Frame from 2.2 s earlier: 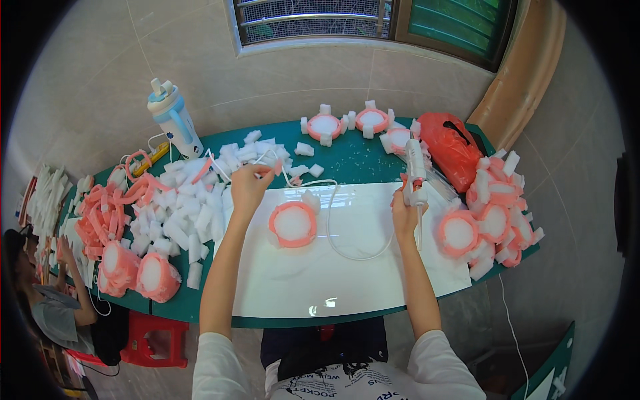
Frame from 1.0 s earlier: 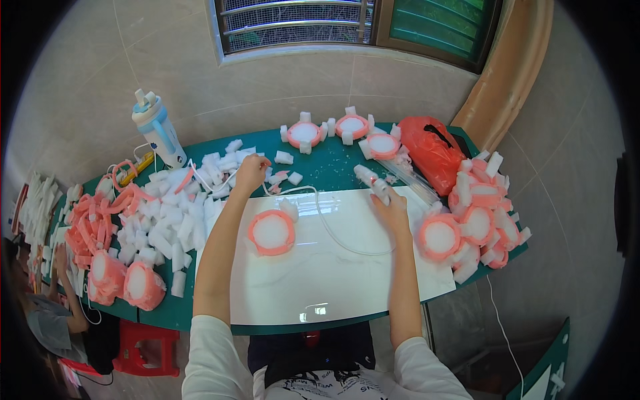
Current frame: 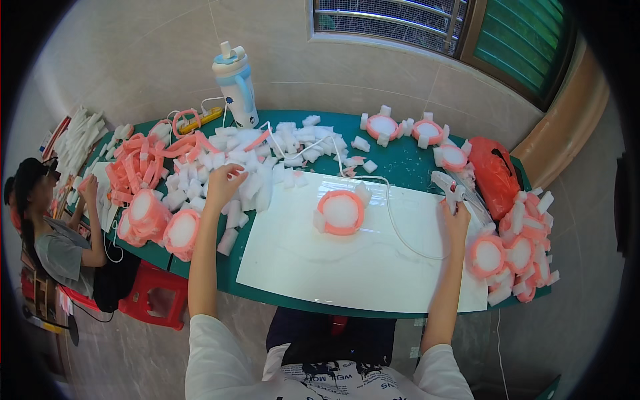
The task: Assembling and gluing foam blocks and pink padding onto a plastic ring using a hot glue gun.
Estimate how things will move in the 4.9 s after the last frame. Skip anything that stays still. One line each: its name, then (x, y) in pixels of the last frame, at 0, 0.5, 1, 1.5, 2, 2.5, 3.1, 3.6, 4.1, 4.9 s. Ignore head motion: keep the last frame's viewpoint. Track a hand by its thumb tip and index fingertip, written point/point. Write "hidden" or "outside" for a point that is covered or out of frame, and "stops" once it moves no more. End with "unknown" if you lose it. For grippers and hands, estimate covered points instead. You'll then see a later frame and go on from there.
pink padded ring with white center: (341, 212) (341, 212) (341, 212) (341, 212) (341, 212) (338, 213) (341, 214) (339, 208) (351, 212) (333, 253)
white foam block: hidden (250, 182) (273, 159) (356, 192) (395, 178) (397, 180) (404, 183) (413, 180) (418, 181) (379, 203)
left hand: (245, 175)/(240, 170) (252, 193)/(244, 179) (276, 169)/(268, 154) (353, 203)/(354, 177) (319, 208)/(303, 198) (326, 239)/(332, 228) (327, 232)/(333, 227) (332, 230)/(324, 220) (344, 238)/(337, 228) (305, 258)/(317, 266)
right hand: (444, 204)/(451, 198) (446, 201)/(453, 197) (448, 202)/(455, 196) (375, 207)/(380, 187) (400, 189)/(409, 178) (402, 188)/(410, 178) (409, 186)/(416, 177) (421, 183)/(426, 175) (426, 184)/(431, 175) (383, 212)/(390, 193)

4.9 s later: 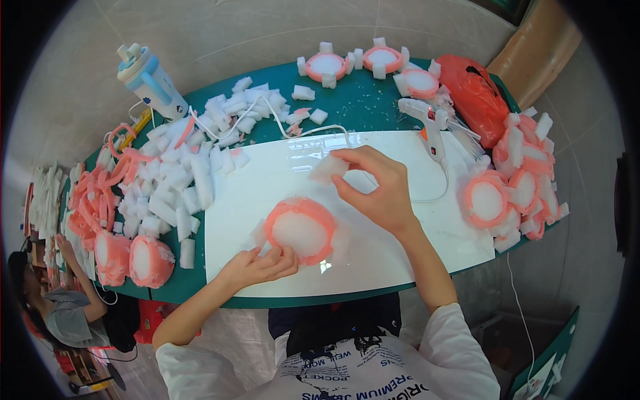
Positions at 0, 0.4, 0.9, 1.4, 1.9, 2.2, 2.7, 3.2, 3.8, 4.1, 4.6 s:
pink padded ring with white center: (300, 232) (304, 237) (307, 236) (311, 223) (312, 221) (314, 220) (316, 220) (312, 194) (306, 178) stops
white foam block: (329, 169) (317, 187) (317, 191) (322, 184) (320, 183) (323, 182) (325, 182) (332, 162) (333, 156) stops
left hand: (268, 249)/(285, 255) (272, 253)/(288, 257) (278, 252)/(289, 255) (285, 243)/(292, 241) (291, 244)/(308, 232) (292, 254)/(307, 233) (301, 252)/(300, 241) (283, 206)/(277, 202) (280, 176)/(283, 152) (280, 178)/(287, 156) (279, 182)/(287, 157)
right hand: (338, 178)/(339, 152) (327, 200)/(320, 175) (323, 203)/(315, 179) (325, 191)/(323, 178) (325, 191)/(323, 177) (325, 193)/(325, 179) (327, 191)/(328, 178) (329, 170)/(335, 161) (332, 163)/(337, 152) (335, 170)/(339, 158) (337, 170)/(339, 151)

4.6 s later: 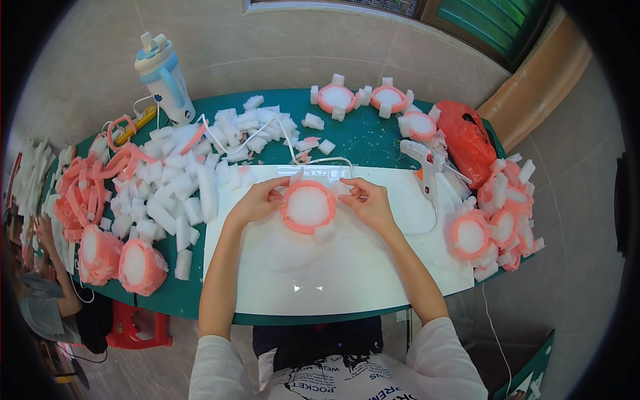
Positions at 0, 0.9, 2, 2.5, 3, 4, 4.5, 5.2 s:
left hand: (282, 204)/(291, 181) (287, 211)/(289, 189) (286, 210)/(287, 193) (286, 210)/(287, 194) (287, 207)/(284, 201) stops

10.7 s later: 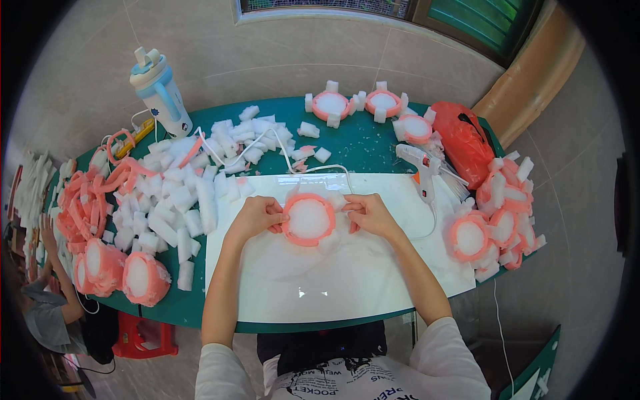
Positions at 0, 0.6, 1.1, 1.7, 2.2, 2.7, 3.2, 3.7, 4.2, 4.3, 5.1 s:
pink padded ring with white center: (309, 219) (323, 237) (327, 240) (325, 252) (326, 254) (326, 255) (325, 255) (323, 255) stops
white foam block: (337, 202) (334, 203) (330, 207) (325, 216) stops
left hand: (286, 217)/(280, 216) (296, 246)/(292, 251) (299, 257)/(289, 264) (310, 226)/(315, 199) (321, 235)/(322, 213) (322, 235)/(321, 221) (322, 233)/(321, 221) (319, 235)/(319, 219) stops
right hand: (351, 215)/(343, 198) (342, 220)/(334, 198) (338, 237)/(333, 198) (334, 237)/(325, 207) (344, 250)/(340, 184) (343, 273)/(320, 210) (338, 287)/(336, 261) (333, 280)/(331, 259) (330, 280)/(324, 256) stops

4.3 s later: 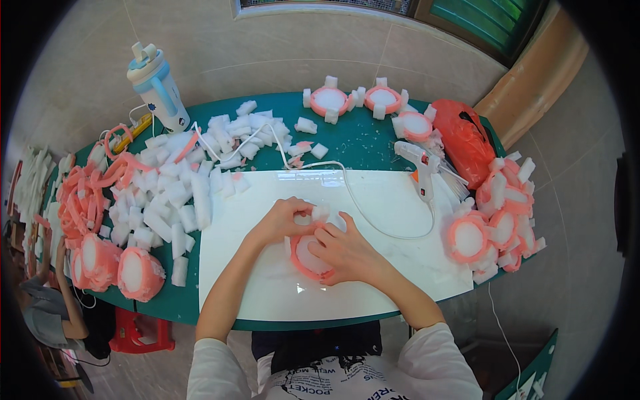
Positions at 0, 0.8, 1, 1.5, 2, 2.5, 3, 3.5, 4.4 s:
pink padded ring with white center: (316, 252) (315, 251) (310, 244) (304, 207) (301, 204) (303, 190) (301, 190) (302, 194) (270, 162)
white foam block: (320, 213) (321, 213) (312, 208) (282, 174) (278, 174) (270, 167) (268, 167) (268, 173) (230, 159)
left hand: (314, 230)/(314, 212) (314, 233)/(312, 213) (309, 225)/(308, 208) (286, 194)/(285, 177) (287, 194)/(281, 170) (281, 191)/(272, 158) (283, 192)/(273, 160) (285, 195)/(274, 158) (254, 170)/(240, 156)
right hand: (324, 278)/(320, 253) (323, 277)/(319, 255) (322, 274)/(320, 259) (331, 230)/(329, 229) (328, 229)/(326, 225) (335, 221)/(325, 211) (335, 223)/(319, 214) (334, 225)/(320, 215) (417, 172)/(437, 171)

